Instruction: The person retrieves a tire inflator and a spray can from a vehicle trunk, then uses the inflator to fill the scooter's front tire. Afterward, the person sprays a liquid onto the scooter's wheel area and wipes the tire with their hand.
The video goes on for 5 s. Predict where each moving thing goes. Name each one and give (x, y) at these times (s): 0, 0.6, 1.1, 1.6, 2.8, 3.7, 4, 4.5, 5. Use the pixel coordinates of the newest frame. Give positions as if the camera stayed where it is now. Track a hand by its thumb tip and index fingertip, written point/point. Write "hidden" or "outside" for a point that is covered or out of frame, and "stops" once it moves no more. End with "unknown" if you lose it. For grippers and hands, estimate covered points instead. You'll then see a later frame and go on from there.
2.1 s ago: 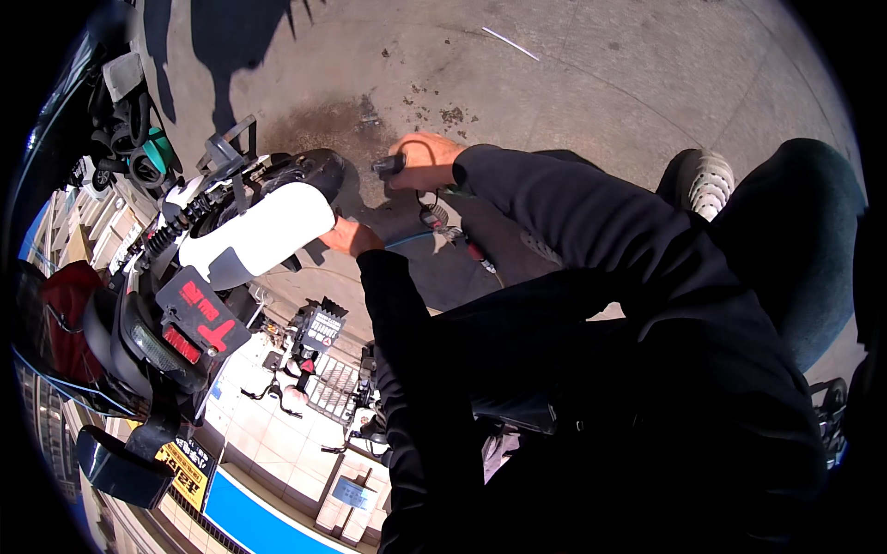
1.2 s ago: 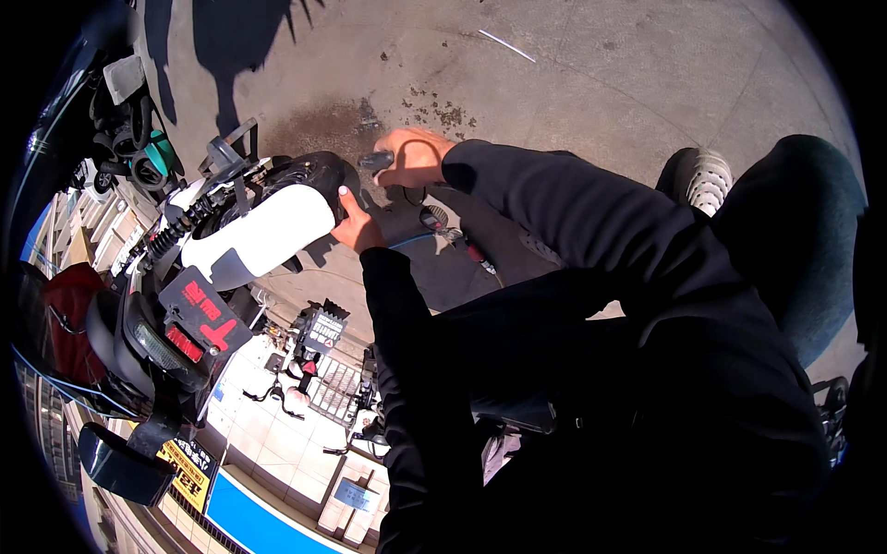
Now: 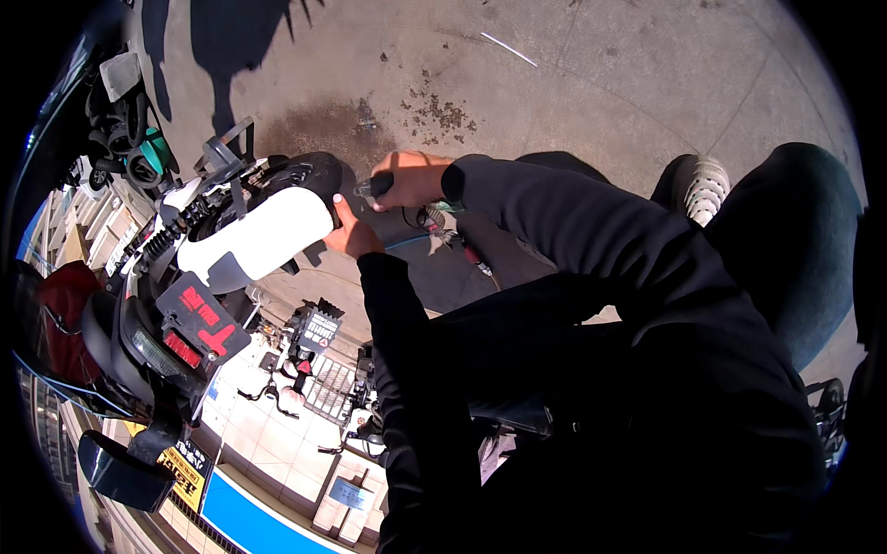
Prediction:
green spray bottle with black head: (385, 186) (382, 177) (393, 188) (413, 224) (342, 261) (365, 221) (289, 265) (287, 278) (383, 273)
black scooter rear wheel: (305, 183) (310, 184) (310, 191) hidden (283, 328) (283, 328) (283, 328) (283, 328) (281, 234)
left hand: (335, 199)/(322, 201) (336, 196)/(314, 201) (334, 221)/(317, 223) (344, 260)/(344, 254) (303, 240)/(306, 229) (307, 235)/(310, 226) (309, 231)/(313, 222) (325, 209)/(329, 200) (331, 137)/(343, 115)
right hand: (378, 206)/(385, 196) (388, 197)/(392, 184) (393, 206)/(397, 189) (416, 237)/(407, 216) (339, 258)/(331, 252) (359, 225)/(366, 216) (277, 268)/(268, 254) (263, 283)/(256, 265) (369, 272)/(366, 251)

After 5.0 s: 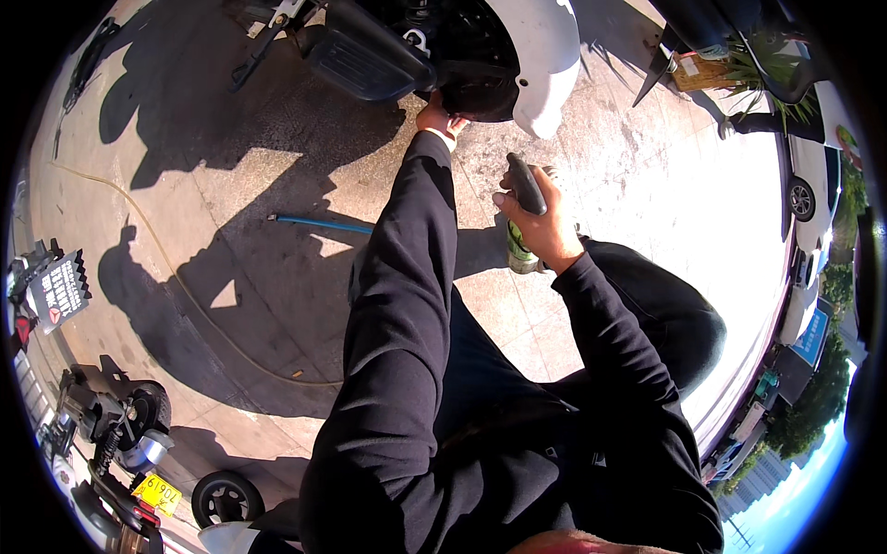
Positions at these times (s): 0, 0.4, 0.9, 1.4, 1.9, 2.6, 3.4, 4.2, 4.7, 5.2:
green spray bottle with black head: (524, 208) (486, 158) (491, 184) (497, 168) (497, 182) (469, 161) (468, 159) (466, 147) (490, 167) (624, 204)
black scooter rear wheel: (471, 75) (486, 82) (483, 87) (482, 84) (483, 90) (481, 94) (485, 102) (495, 93) (472, 93) (509, 107)
left hand: (438, 89)/(453, 92) (461, 126)/(475, 132) (426, 91)/(434, 88) (443, 121)/(454, 134) (435, 93)/(441, 93) (427, 126)/(436, 132) (412, 124)/(416, 117) (438, 122)/(449, 127) (433, 113)/(431, 115) (475, 131)/(460, 122)
right hand: (500, 197)/(515, 180) (471, 163)/(493, 158) (475, 188)/(495, 182) (487, 167)/(509, 168) (481, 181)/(504, 175) (459, 166)/(479, 162) (455, 164)/(478, 157) (457, 153)/(480, 156) (495, 181)/(514, 176) (641, 207)/(649, 202)

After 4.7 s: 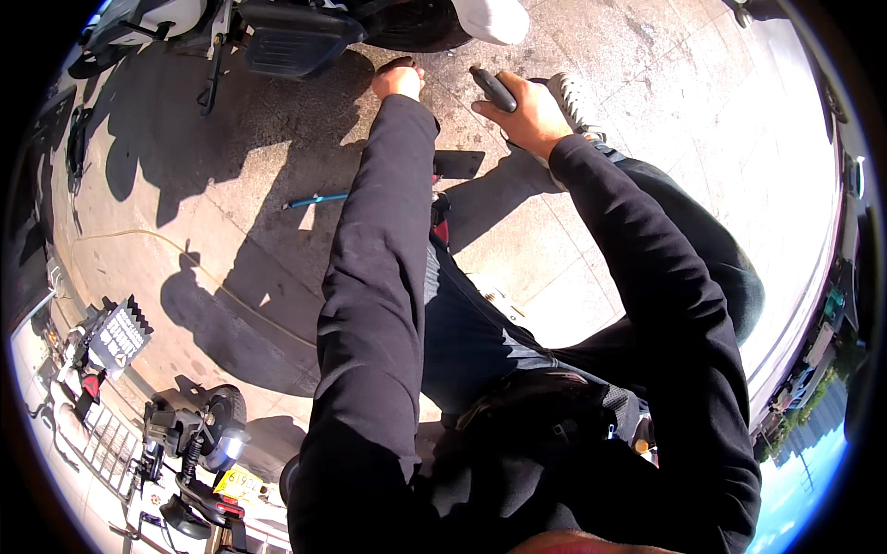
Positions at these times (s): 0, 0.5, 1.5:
green spray bottle with black head: (496, 93) (656, 104) (591, 135)
left hand: (412, 57)/(412, 59) (462, 61)/(443, 56) (441, 64)/(415, 49)
right hand: (487, 104)/(509, 94) (670, 103)/(679, 96) (664, 139)/(685, 143)

